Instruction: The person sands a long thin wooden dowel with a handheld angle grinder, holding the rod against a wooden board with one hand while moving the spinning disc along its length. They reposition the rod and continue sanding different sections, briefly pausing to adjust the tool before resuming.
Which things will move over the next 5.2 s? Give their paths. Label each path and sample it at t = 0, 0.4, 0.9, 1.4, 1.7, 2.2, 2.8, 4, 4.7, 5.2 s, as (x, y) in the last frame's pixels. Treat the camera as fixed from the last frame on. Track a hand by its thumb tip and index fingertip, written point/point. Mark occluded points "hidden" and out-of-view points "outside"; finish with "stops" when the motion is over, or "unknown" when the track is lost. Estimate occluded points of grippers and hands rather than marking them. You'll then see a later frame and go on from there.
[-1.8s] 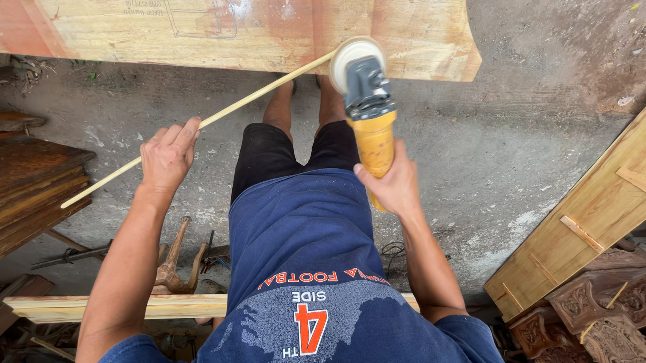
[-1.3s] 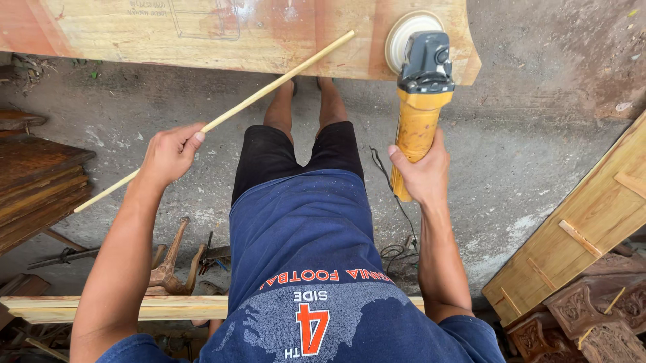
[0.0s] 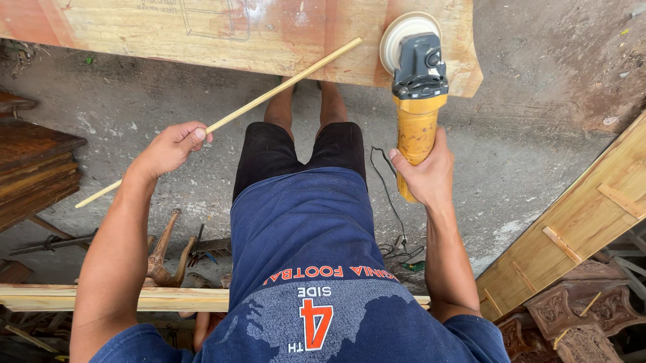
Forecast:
long thin wooden dowel: (222, 123) (225, 125) (225, 118) (228, 105) (265, 71) (266, 83) (260, 90) (260, 94) (264, 87) (260, 91)
yellow angle grinder: (418, 101) (334, 130) (339, 120) (458, 102) (456, 121) (422, 120) (342, 125) (336, 132) (352, 120) (385, 122)
left hand: (210, 129)/(215, 141) (212, 131)/(219, 145) (209, 122)/(213, 141) (223, 106)/(225, 112) (268, 82)/(262, 68) (251, 96)/(251, 83) (251, 100)/(245, 98) (247, 104)/(243, 98) (245, 101)/(243, 93) (248, 101)/(246, 91)
right hand: (389, 152)/(415, 134) (342, 177)/(362, 148) (341, 172)/(362, 143) (420, 149)/(436, 132) (417, 163)/(431, 147) (388, 166)/(407, 147) (340, 174)/(361, 147) (341, 179)/(362, 154) (349, 170)/(371, 146) (365, 171)/(388, 152)

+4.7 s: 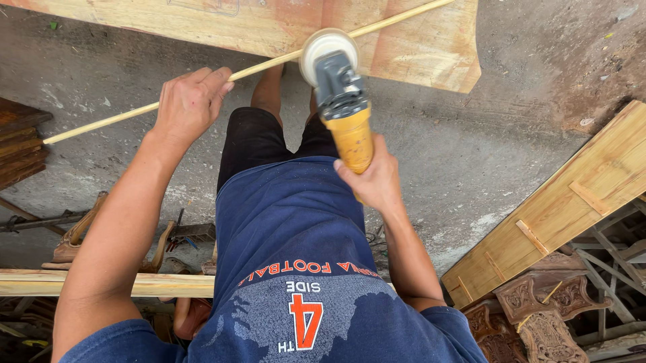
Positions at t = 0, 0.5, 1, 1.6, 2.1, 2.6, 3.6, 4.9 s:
long thin wooden dowel: (252, 70) (248, 73) (258, 73) (261, 76) (257, 76) (254, 72) (300, 16) (306, 40)
yellow angle grinder: (345, 111) (380, 115) (386, 109) (393, 109) (402, 107) (411, 104) (484, 137) (342, 104)
left hand: (231, 84)/(229, 75) (234, 84)/(232, 73) (240, 85)/(239, 73) (241, 83)/(244, 73) (239, 77)/(242, 72) (237, 76)/(239, 69) (229, 29)/outside (208, 68)/(212, 53)
right hand: (340, 163)/(364, 139) (357, 166)/(381, 146) (360, 160)/(383, 142) (361, 159)/(386, 142) (369, 155)/(394, 138) (382, 153)/(405, 133) (439, 166)/(449, 153) (325, 157)/(348, 137)

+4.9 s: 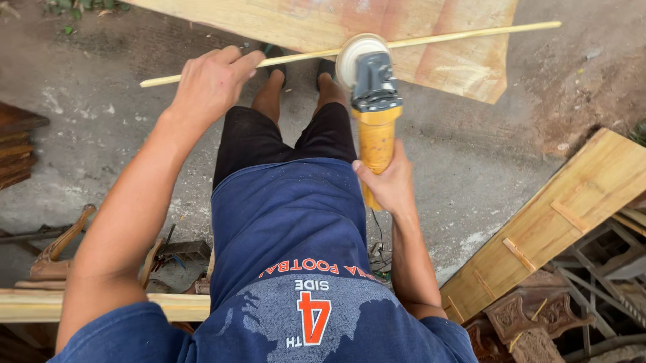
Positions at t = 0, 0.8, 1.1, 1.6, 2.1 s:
long thin wooden dowel: (349, 50) (340, 53) (336, 56) (333, 57) (310, 63)
yellow angle grinder: (376, 113) (353, 122) (420, 111) (377, 117) (351, 119)
left hand: (252, 72)/(258, 58) (225, 73)/(241, 61) (232, 75)/(242, 66) (236, 78)/(244, 67) (235, 83)/(240, 73)
right hand: (357, 163)/(378, 145) (348, 171)/(371, 148) (388, 155)/(409, 140) (364, 164)/(387, 146) (350, 168)/(372, 143)

